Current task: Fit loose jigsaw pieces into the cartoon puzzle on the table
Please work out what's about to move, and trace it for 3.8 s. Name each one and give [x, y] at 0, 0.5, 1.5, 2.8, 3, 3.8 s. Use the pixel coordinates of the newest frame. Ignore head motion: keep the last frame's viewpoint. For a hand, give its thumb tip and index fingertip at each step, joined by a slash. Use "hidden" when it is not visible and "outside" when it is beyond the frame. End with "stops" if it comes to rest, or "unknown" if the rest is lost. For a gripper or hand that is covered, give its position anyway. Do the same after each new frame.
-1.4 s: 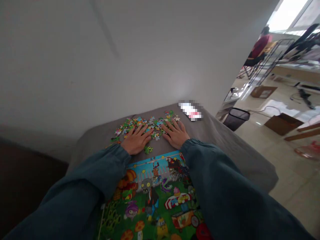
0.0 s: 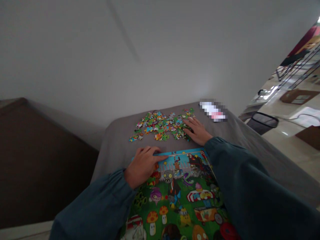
cartoon puzzle board: [177, 213] [174, 188] [177, 190] [178, 186] [176, 189] [177, 186]
left hand: [154, 160]/[168, 157] [164, 150]/[166, 145] [165, 153]/[168, 145] [162, 151]/[164, 146] [160, 149]/[162, 144] [155, 148]/[158, 144]
right hand: [184, 129]/[182, 121] [186, 142]/[183, 141] [198, 137]/[194, 138] [195, 144]/[194, 137] [196, 140]/[193, 133] [197, 138]/[193, 133]

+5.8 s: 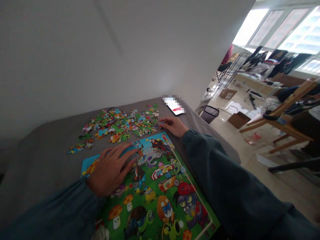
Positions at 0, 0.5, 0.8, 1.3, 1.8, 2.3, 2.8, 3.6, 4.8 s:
pile of loose jigsaw pieces: [122, 125] [122, 125] [122, 125] [122, 125] [122, 125] [122, 125] [122, 125] [131, 126] [128, 128]
small blue jigsaw piece: [161, 125] [133, 153] [123, 145] [123, 146] [125, 150] [126, 150] [121, 152] hidden hidden
left hand: [134, 159]/[138, 150] [137, 158]/[138, 149] [130, 150]/[129, 147] [128, 151]/[125, 151] [128, 153]/[129, 151] [132, 153]/[131, 153] [129, 155]/[132, 146] [116, 123]/[117, 115] [116, 124]/[112, 113]
right hand: [158, 126]/[156, 123] [135, 152]/[134, 153] [145, 133]/[144, 127] [147, 130]/[144, 123] [157, 127]/[157, 127] [151, 135]/[145, 128] [157, 129]/[153, 126] stops

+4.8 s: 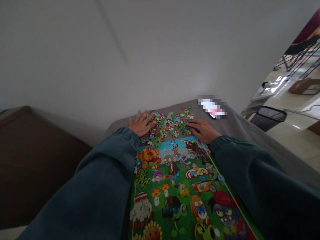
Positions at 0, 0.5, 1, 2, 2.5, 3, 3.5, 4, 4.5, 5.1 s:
pile of loose jigsaw pieces: [165, 127] [165, 127] [164, 127] [164, 126] [161, 123] [164, 123] [164, 122] [165, 119] [166, 118] [164, 120]
left hand: [156, 122]/[153, 114] [153, 123]/[152, 116] [154, 128]/[149, 117] [152, 118]/[150, 113] [170, 119]/[168, 111] [172, 114]/[170, 107] [175, 117]/[173, 111] [183, 113]/[179, 107] [186, 118]/[184, 111] [194, 119]/[190, 111]
right hand: [191, 129]/[185, 126] [191, 130]/[184, 126] [191, 130]/[185, 126] [191, 129]/[184, 126] [191, 128]/[184, 124] [191, 128]/[184, 124] [191, 128]/[184, 123] [189, 126]/[185, 119] [197, 125]/[194, 126] [194, 122]/[191, 118]

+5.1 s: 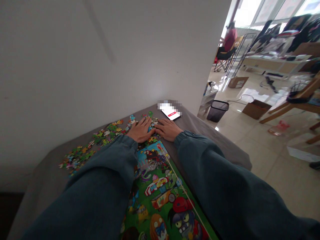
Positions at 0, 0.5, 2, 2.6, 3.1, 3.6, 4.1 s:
pile of loose jigsaw pieces: [121, 136] [120, 135] [129, 135] [128, 135] [119, 142] stops
left hand: [154, 128]/[151, 119] [150, 125]/[144, 116] [136, 122]/[138, 123] [136, 121]/[138, 120] [94, 147]/[95, 141] [106, 175]/[109, 162] [105, 173]/[110, 161]
right hand: [155, 131]/[153, 127] [159, 126]/[158, 129] [156, 131]/[155, 125] [161, 127]/[162, 129] [154, 135]/[153, 126] [145, 154]/[142, 151] [144, 157]/[141, 152]

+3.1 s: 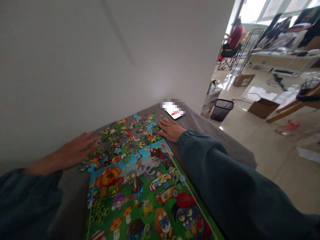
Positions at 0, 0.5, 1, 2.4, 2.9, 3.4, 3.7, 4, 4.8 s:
left hand: [101, 143]/[102, 138] [112, 170]/[115, 158] [112, 169]/[116, 157] [125, 167]/[126, 151] [134, 170]/[137, 152] [128, 169]/[127, 154] [127, 166]/[127, 152] [127, 171]/[129, 155] [117, 158]/[118, 146]
right hand: [157, 133]/[157, 124] [149, 151]/[147, 148] [149, 154]/[146, 149] [143, 163]/[137, 153] [137, 165]/[131, 151] [141, 164]/[138, 150] [147, 150]/[143, 137] [148, 151]/[146, 140] [139, 150]/[136, 137]

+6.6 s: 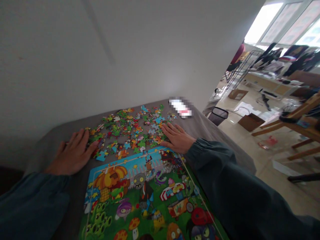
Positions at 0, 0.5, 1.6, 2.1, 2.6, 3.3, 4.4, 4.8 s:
right hand: [158, 143]/[160, 128] [156, 145]/[160, 129] [163, 130]/[162, 121] [169, 125]/[167, 119] [170, 121]/[167, 117] [169, 122]/[167, 119] [162, 155]/[165, 146] [159, 151]/[165, 146]

